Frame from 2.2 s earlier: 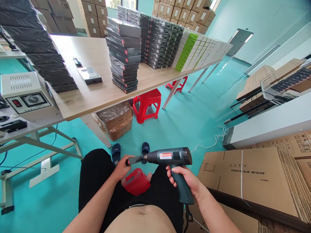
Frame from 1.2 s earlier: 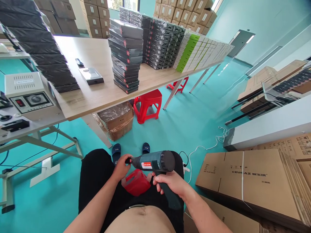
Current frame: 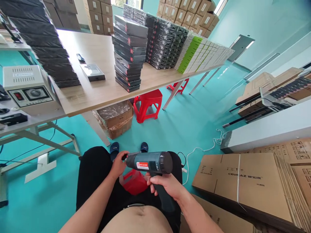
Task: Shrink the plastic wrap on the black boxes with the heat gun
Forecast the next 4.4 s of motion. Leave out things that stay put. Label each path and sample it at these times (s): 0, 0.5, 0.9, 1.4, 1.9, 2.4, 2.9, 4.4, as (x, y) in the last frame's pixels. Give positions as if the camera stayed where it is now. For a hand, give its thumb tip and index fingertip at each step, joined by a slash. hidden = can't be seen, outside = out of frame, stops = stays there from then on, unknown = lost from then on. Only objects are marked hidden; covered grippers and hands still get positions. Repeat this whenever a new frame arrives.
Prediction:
dark teal heat gun: (153, 166) (167, 160) (166, 163) (175, 154) (172, 153) (172, 152) (174, 156) (186, 159)
plastic-wrapped black box: (126, 157) (134, 156) (131, 154) (145, 163) (150, 167) (151, 166) (151, 169) (140, 166)
left hand: (128, 160)/(131, 153) (127, 160)/(130, 153) (127, 158)/(129, 152) (138, 166)/(139, 159) (145, 172)/(144, 165) (146, 173)/(144, 164) (147, 175)/(146, 165) (135, 172)/(137, 161)
right hand: (155, 176)/(151, 176) (161, 169)/(158, 168) (166, 170)/(162, 169) (166, 162)/(164, 156) (165, 160)/(162, 156) (166, 158)/(163, 156) (167, 164)/(164, 160) (180, 166)/(176, 163)

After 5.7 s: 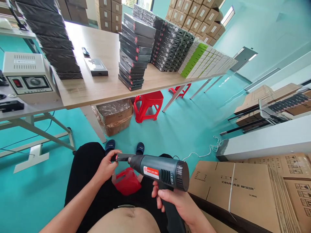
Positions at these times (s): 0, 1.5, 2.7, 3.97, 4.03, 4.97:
dark teal heat gun: (163, 175) (155, 173) (175, 158) (183, 168) (185, 171) (181, 171)
plastic-wrapped black box: (123, 157) (122, 157) (133, 161) (159, 173) (162, 175) (160, 176)
left hand: (118, 163)/(124, 155) (115, 161)/(120, 153) (126, 163)/(131, 154) (155, 172)/(159, 162) (159, 172)/(162, 161) (157, 173)/(158, 164)
right hand: (164, 190)/(159, 185) (156, 187)/(150, 183) (166, 166)/(165, 161) (174, 177)/(172, 171) (176, 179)/(174, 173) (175, 180)/(171, 176)

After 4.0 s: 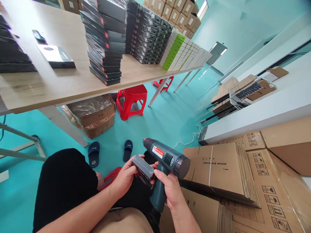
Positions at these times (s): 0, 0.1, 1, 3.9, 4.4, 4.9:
plastic-wrapped black box: (143, 170) (146, 170) (144, 173) (68, 161) (78, 169) (100, 168)
left hand: (139, 169)/(143, 158) (143, 168)/(146, 157) (141, 170)/(142, 161) (54, 168)/(51, 154) (63, 158)/(66, 157) (95, 153)/(101, 157)

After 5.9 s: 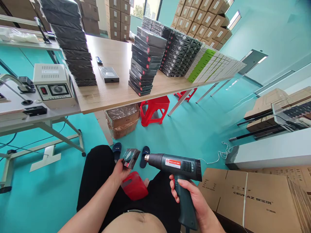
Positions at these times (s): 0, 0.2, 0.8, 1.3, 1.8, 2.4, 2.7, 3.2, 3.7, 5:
dark teal heat gun: (180, 169) (175, 163) (176, 173) (176, 179) (170, 156) (165, 168) (175, 168) (164, 174) (169, 170) (176, 175)
plastic-wrapped black box: (130, 159) (130, 161) (129, 158) (126, 160) (128, 164) (129, 161) (130, 160) (126, 160) (130, 158) (125, 165)
left hand: (125, 158)/(128, 156) (125, 160)/(128, 158) (122, 152)/(130, 152) (122, 152)/(128, 151) (124, 154)/(136, 155) unknown
right hand: (178, 179)/(171, 177) (174, 173)/(167, 171) (176, 186)/(169, 184) (177, 197)/(168, 193) (169, 165)/(163, 164) (165, 180)/(161, 177) (173, 180)/(167, 178) (161, 187)/(156, 183) (164, 182)/(159, 178) (178, 185)/(171, 182)

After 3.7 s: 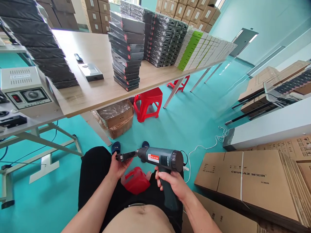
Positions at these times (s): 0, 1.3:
dark teal heat gun: (163, 162) (171, 165)
plastic-wrapped black box: (127, 156) (121, 163)
left hand: (117, 152)/(124, 152) (124, 152)/(133, 154)
right hand: (159, 174)/(154, 171) (173, 174)/(166, 172)

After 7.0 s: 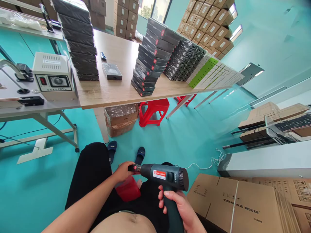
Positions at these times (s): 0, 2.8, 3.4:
dark teal heat gun: (167, 179) (162, 172) (158, 162)
plastic-wrapped black box: (133, 168) (124, 163) (126, 164)
left hand: (135, 173)/(137, 168) (125, 153)/(131, 158) (124, 152)/(133, 159)
right hand: (166, 191)/(160, 188) (163, 184)/(157, 181) (156, 176)/(152, 173)

